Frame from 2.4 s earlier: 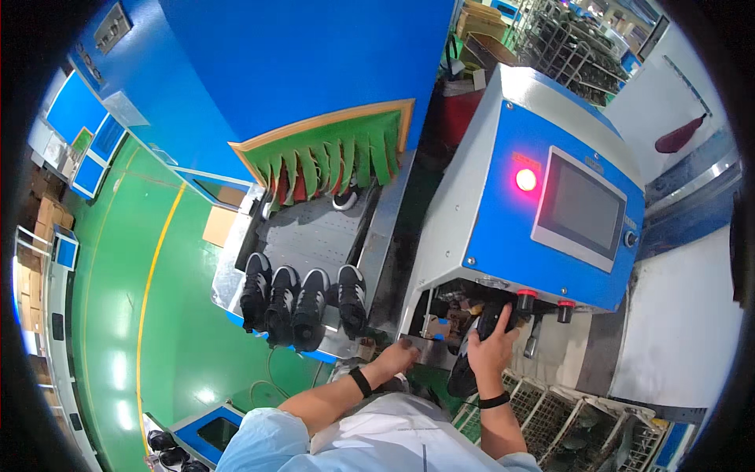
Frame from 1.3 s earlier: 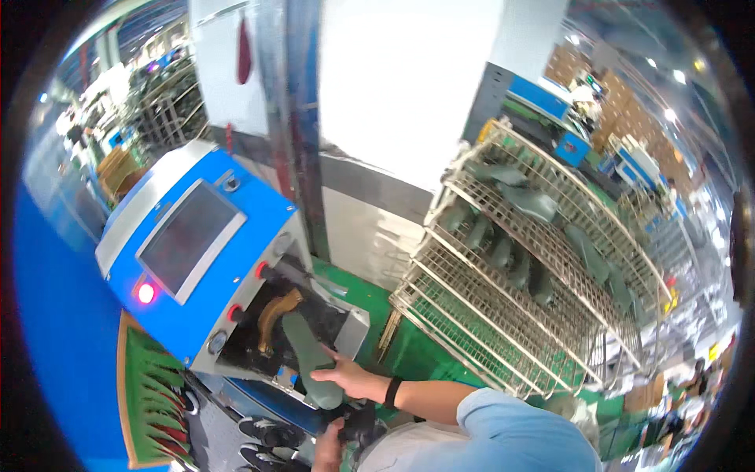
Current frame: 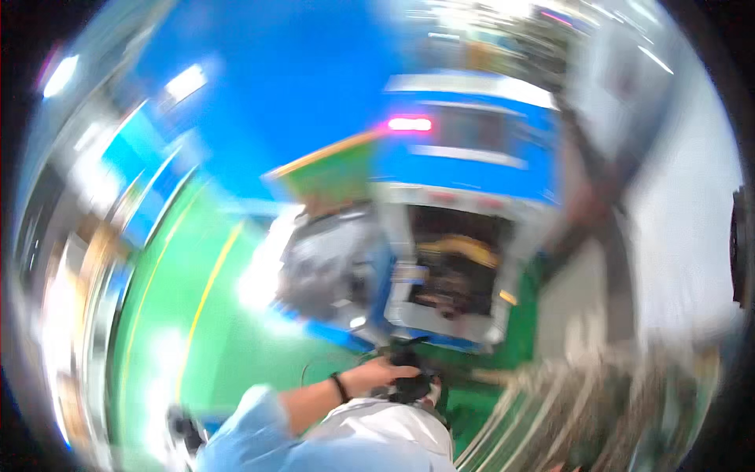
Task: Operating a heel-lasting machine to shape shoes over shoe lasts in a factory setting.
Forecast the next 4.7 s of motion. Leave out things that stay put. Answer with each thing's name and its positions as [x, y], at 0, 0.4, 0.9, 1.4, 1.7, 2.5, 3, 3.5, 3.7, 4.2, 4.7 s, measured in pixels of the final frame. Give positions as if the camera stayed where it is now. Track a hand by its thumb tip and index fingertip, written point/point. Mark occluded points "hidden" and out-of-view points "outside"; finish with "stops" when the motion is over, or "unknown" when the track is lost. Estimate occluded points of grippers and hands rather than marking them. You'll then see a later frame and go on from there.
black sneaker with white stripes: [407, 372] [292, 414] [224, 471] outside outside hidden hidden hidden hidden hidden hidden
black sneaker with white stripes: [340, 208] [340, 208] [340, 208] [340, 208] [340, 208] [340, 208] [340, 208] [341, 206] [340, 209] [298, 204] [430, 254]
left hand: [414, 373]/[413, 374] [290, 417]/[299, 422] outside outside outside [325, 304]/[326, 310] [342, 227]/[339, 229] [354, 201]/[338, 197] [352, 205]/[339, 202] [299, 241]/[313, 238] [428, 288]/[419, 266]
right hand: [564, 466]/[579, 465] [473, 359]/[471, 356] [379, 380]/[385, 374] [366, 377]/[368, 371] [384, 392]/[387, 390] [469, 404]/[471, 408] [460, 405]/[460, 408] [444, 425]/[449, 427] [434, 436]/[439, 437] [382, 294]/[392, 287] [425, 301]/[492, 268]

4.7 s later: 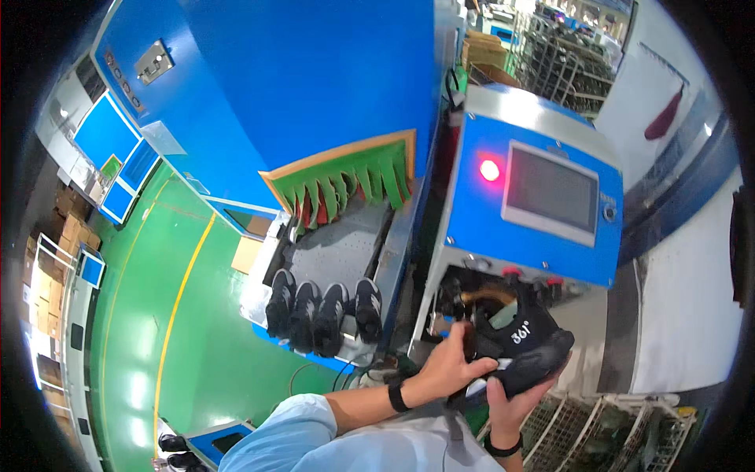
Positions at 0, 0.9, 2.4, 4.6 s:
black sneaker with white stripes: [519, 350] [497, 394] [484, 344] [388, 379]
gray-green shoe last: [505, 316] [475, 358] hidden hidden
left hand: [493, 366]/[476, 330] [460, 444]/[447, 437] [461, 354]/[459, 372] [337, 376]/[349, 357]
right hand: [492, 381]/[554, 350] [512, 378]/[508, 356] [477, 370]/[507, 345] [536, 460]/[541, 454]

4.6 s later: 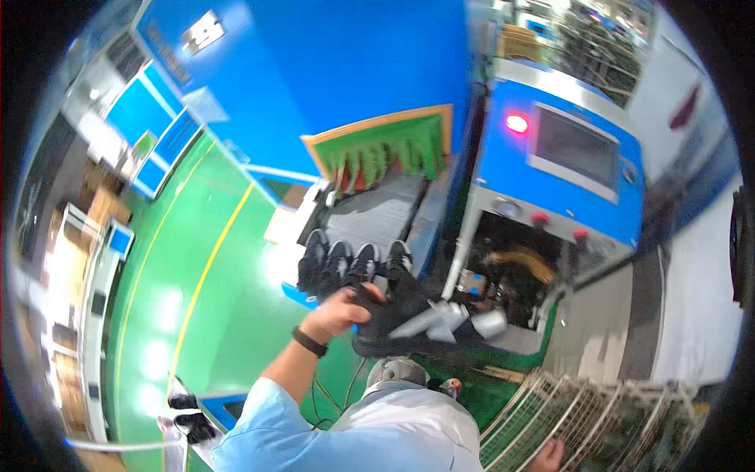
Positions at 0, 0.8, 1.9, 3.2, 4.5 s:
black sneaker with white stripes: [419, 321] [280, 256] stops
black sneaker with white stripes: [334, 185] [334, 185] [411, 261] [537, 340] [515, 355]
gray-green shoe last: hidden hidden [464, 248] [523, 315] [506, 334]
left hand: [367, 317]/[381, 302] [327, 241]/[320, 227] [373, 304]/[395, 307] [473, 357]/[467, 358] [488, 351]/[483, 356]
right hand: [553, 444]/[558, 440] [504, 379]/[500, 377] [444, 266]/[453, 243] [539, 345]/[567, 316] [529, 363]/[519, 351]

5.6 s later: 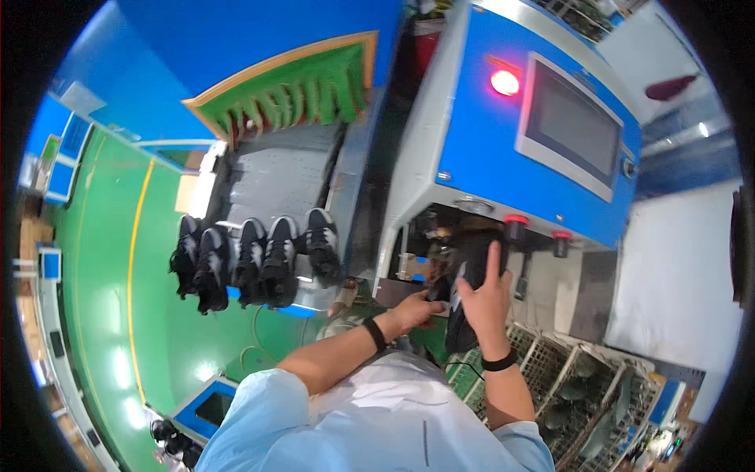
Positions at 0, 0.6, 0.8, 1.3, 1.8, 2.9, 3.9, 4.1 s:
black sneaker with white stripes: [470, 295] [473, 284] [470, 294] [456, 314] [474, 264] [383, 335] [462, 382] [460, 380]
left hand: [445, 304]/[442, 298] [422, 311]/[422, 317] [421, 310]/[419, 307] [507, 264]/[498, 242] [504, 247]/[498, 241] [370, 314]/[376, 317] [471, 370]/[456, 358] [461, 379]/[450, 367]
right hand: [467, 281]/[499, 243] [463, 273]/[506, 252] [462, 294]/[500, 269] [501, 275]/[492, 258] [458, 277]/[501, 268] [445, 343]/[464, 319] outside outside

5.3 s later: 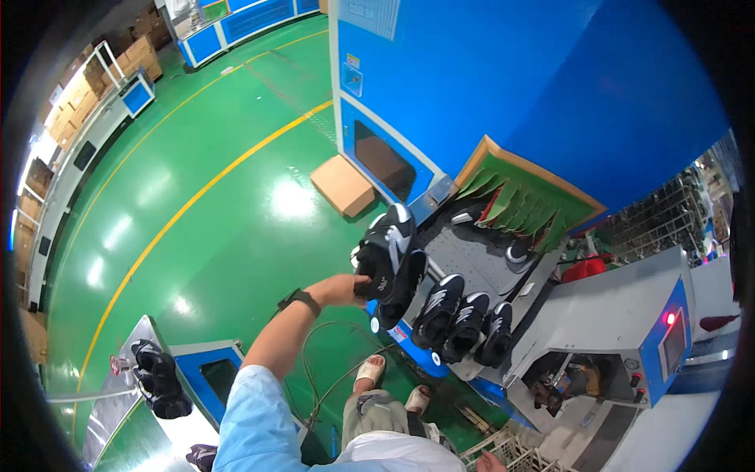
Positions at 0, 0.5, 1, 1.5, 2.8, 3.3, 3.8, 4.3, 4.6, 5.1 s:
black sneaker with white stripes: [369, 245] [350, 282] [360, 453] [302, 466] [175, 439] [190, 427] [190, 427] [190, 427] [190, 427] hidden
black sneaker with white stripes: [387, 250] [369, 272] [368, 435] [318, 463] [165, 430] [169, 425] [173, 419] [177, 414] stops
black sneaker with white stripes: [171, 405] [171, 405] [171, 405] [171, 405] [171, 405] [162, 401] [149, 420] [337, 448] [477, 471] [519, 462]
left hand: [366, 305]/[368, 286] [337, 327]/[350, 306] [370, 458]/[359, 445] outside [183, 421]/[183, 426] [179, 398]/[178, 399] [160, 420]/[158, 418] [329, 462]/[321, 450] outside [509, 421]/[495, 425]
right hand: [481, 462]/[485, 453] [485, 447]/[488, 437] [495, 410]/[495, 399] [481, 417]/[482, 406] [408, 442]/[411, 431] [412, 429]/[416, 416] [424, 466]/[431, 454] [429, 468]/[434, 461] [491, 449]/[472, 440] [522, 438]/[502, 436]

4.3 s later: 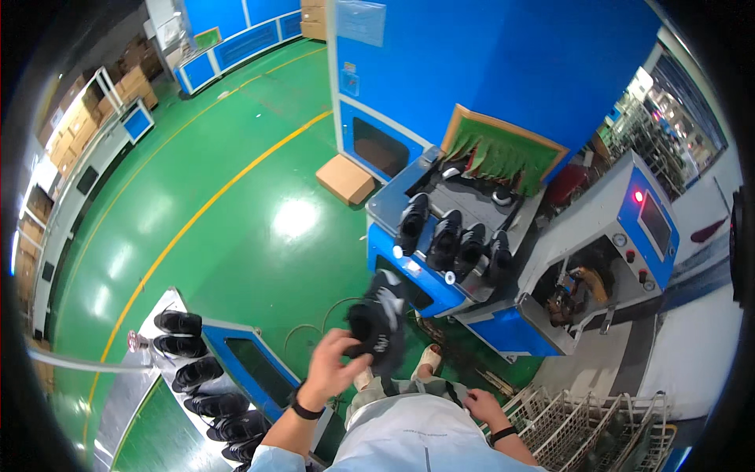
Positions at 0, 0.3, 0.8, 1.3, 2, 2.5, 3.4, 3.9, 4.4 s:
black sneaker with white stripes: [377, 321] [508, 341] [542, 338] [536, 310] [456, 220] [428, 212] hidden hidden [540, 186]
black sneaker with white stripes: [504, 195] [504, 195] [504, 195] [504, 195] [504, 195] [504, 195] [488, 197] [501, 192] [586, 244]
left hand: [368, 360]/[359, 346] [506, 374]/[502, 361] [529, 304]/[516, 313] [504, 280]/[497, 284] [430, 268]/[425, 256] [414, 249]/[404, 245] [498, 193]/[487, 176] [504, 190]/[501, 189] [543, 273]/[545, 260]
right hand: [464, 399]/[468, 395] [521, 340]/[500, 334] [546, 327]/[527, 327] [541, 317]/[521, 316] [495, 301]/[491, 300] [555, 299]/[558, 293] [602, 233]/[616, 228] [606, 227]/[617, 221] [578, 261]/[610, 254]

